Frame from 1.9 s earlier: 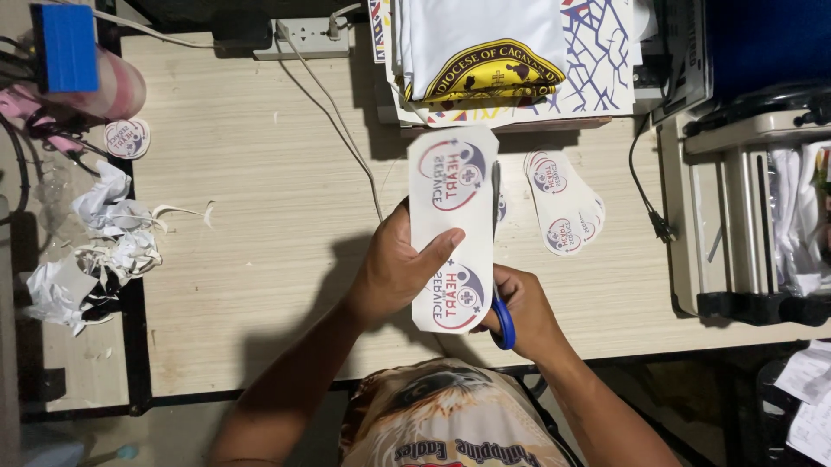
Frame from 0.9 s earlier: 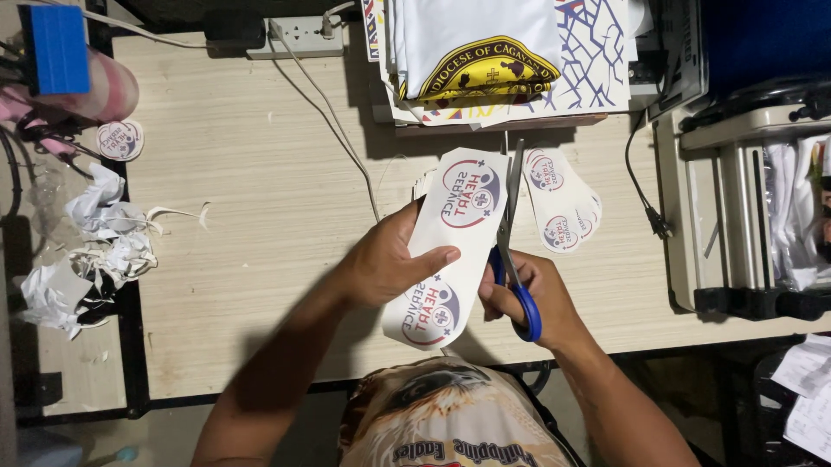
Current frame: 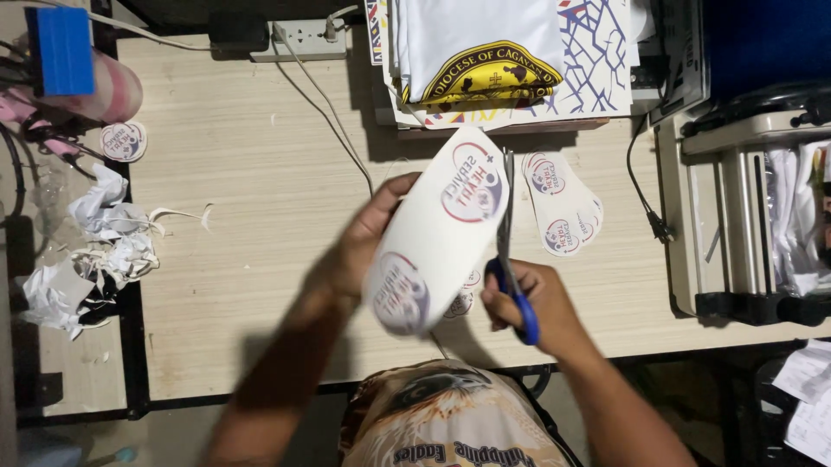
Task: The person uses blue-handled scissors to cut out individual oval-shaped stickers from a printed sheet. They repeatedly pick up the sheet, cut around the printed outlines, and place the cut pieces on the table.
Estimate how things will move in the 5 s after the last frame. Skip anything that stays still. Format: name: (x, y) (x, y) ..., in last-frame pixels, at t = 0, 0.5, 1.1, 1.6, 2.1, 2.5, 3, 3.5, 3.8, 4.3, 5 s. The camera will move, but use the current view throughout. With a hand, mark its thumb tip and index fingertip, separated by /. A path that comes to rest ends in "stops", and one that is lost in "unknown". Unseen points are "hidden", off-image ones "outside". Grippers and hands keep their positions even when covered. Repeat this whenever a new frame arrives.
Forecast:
blue-handled scissors: (508, 266) (482, 268) (479, 266) (483, 264) (493, 264) (495, 263) (519, 271) (483, 275) (476, 279) (483, 280) (487, 277)
oval sticker sheet with two logos: (438, 231) (412, 210) (379, 235) (377, 226) (381, 213) (381, 215) (377, 191) (402, 160) (406, 135) (414, 137) (432, 150)
left hand: (398, 219)/(432, 190) (447, 267)/(453, 225) (462, 225)/(465, 212) (455, 224)/(462, 210) (457, 230)/(459, 222) (460, 234)/(464, 206) (448, 245)/(456, 163) (464, 221)/(456, 196) (453, 219)/(457, 208) (457, 229)/(460, 213) (460, 242)/(461, 217)
right hand: (481, 298)/(491, 307) (456, 294)/(463, 304) (455, 303)/(456, 298) (463, 301)/(468, 305) (473, 305)/(477, 306) (477, 301)/(482, 301) (515, 310)/(531, 315) (465, 310)/(473, 317) (454, 316)/(461, 319) (464, 318)/(473, 322) (468, 318)/(472, 319)

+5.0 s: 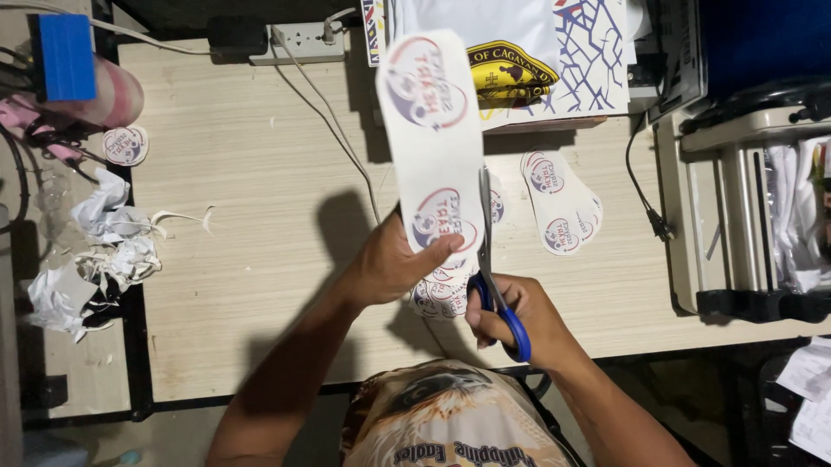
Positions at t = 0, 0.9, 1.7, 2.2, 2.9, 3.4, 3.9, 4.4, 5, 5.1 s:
blue-handled scissors: (488, 276) (498, 264) (494, 274) (500, 278) (508, 261) (511, 253) (523, 255) (545, 268) (518, 265) (507, 264)
oval sticker sheet with two logos: (432, 149) (451, 179) (456, 222) (458, 228) (465, 244) (460, 258) (442, 258) (423, 268) (415, 228) (401, 215)
left hand: (460, 241)/(461, 216) (468, 263)/(468, 235) (458, 212)/(456, 180) (462, 222)/(461, 187) (469, 237)/(468, 206) (468, 245)/(475, 203) (458, 248)/(466, 203) (441, 261)/(455, 204) (407, 234)/(444, 186) (447, 264)/(453, 197)
right hand: (469, 317)/(474, 318) (470, 296)/(476, 301) (463, 306)/(456, 293) (460, 310)/(456, 291) (470, 293)/(462, 268) (481, 289)/(475, 265) (510, 294)/(521, 301) (541, 307)/(553, 309) (500, 305)/(513, 310) (485, 302)/(495, 308)

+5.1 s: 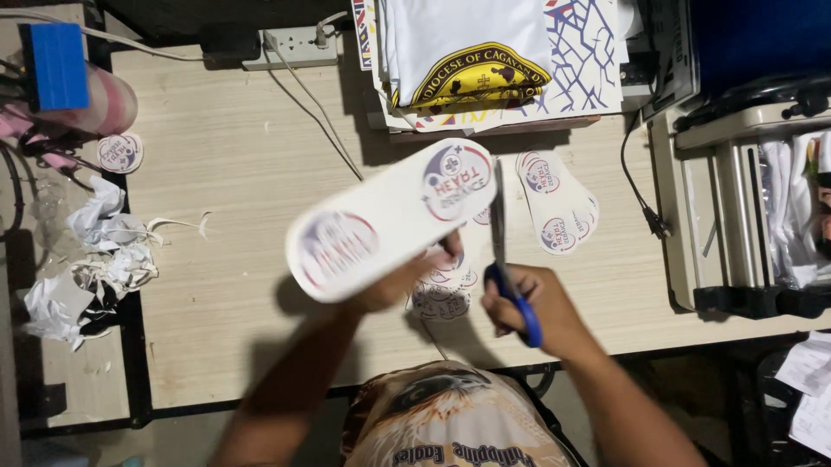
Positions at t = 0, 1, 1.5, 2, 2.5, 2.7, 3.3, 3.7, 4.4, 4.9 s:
blue-handled scissors: (503, 266) (483, 272) (485, 270) (491, 276) (508, 285) (512, 286) (504, 293) (502, 280) (596, 218) (567, 232)
oval sticker sheet with two logos: (392, 221) (377, 236) (381, 238) (375, 234) (366, 227) (367, 224) (364, 208) (359, 228) (549, 203) (536, 203)
left hand: (439, 268)/(444, 201) (458, 233)/(460, 221) (463, 236)/(463, 229) (459, 239)/(462, 228) (454, 245)/(457, 238) (452, 247)/(458, 238) (440, 249)/(444, 219) (417, 269)/(415, 263) (435, 256)/(433, 236) (447, 236)/(463, 229)
right hand: (482, 304)/(492, 309) (463, 317)/(465, 309) (462, 315)/(465, 306) (475, 314)/(477, 317) (493, 319)/(500, 322) (498, 322)/(507, 325) (501, 336)/(504, 329) (496, 337)/(475, 317) (571, 226)/(578, 225) (548, 253)/(566, 241)

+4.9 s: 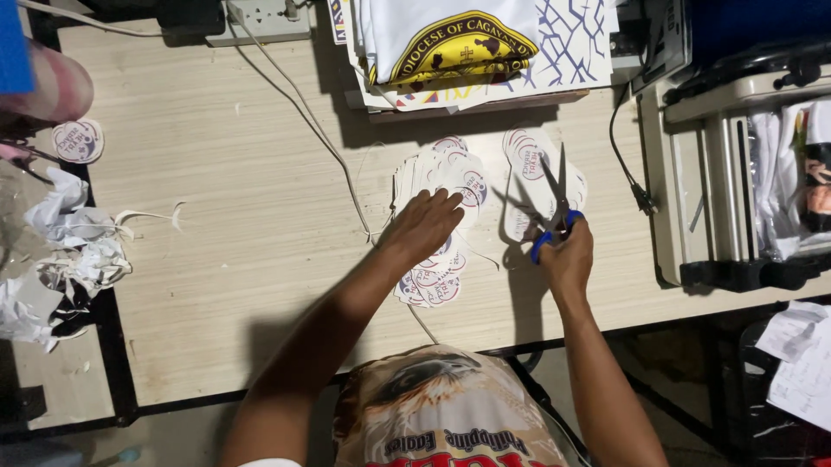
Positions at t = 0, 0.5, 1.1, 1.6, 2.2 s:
blue-handled scissors: (560, 214) (534, 211) (549, 207) (518, 241) (484, 235)
oval sticker sheet with two logos: (528, 185) (526, 182) (554, 186) stops
thin curved paper trimming: (480, 253) (483, 252) hidden hidden (214, 194)
left hand: (437, 222)/(453, 214) (442, 224)/(449, 216) (292, 207)/(289, 202) (249, 222)/(244, 217) (358, 219)/(361, 219)
right hand: (540, 236)/(559, 224) (509, 230)/(537, 229) (550, 244)/(565, 227) (509, 270)/(530, 241) (482, 256)/(500, 232)

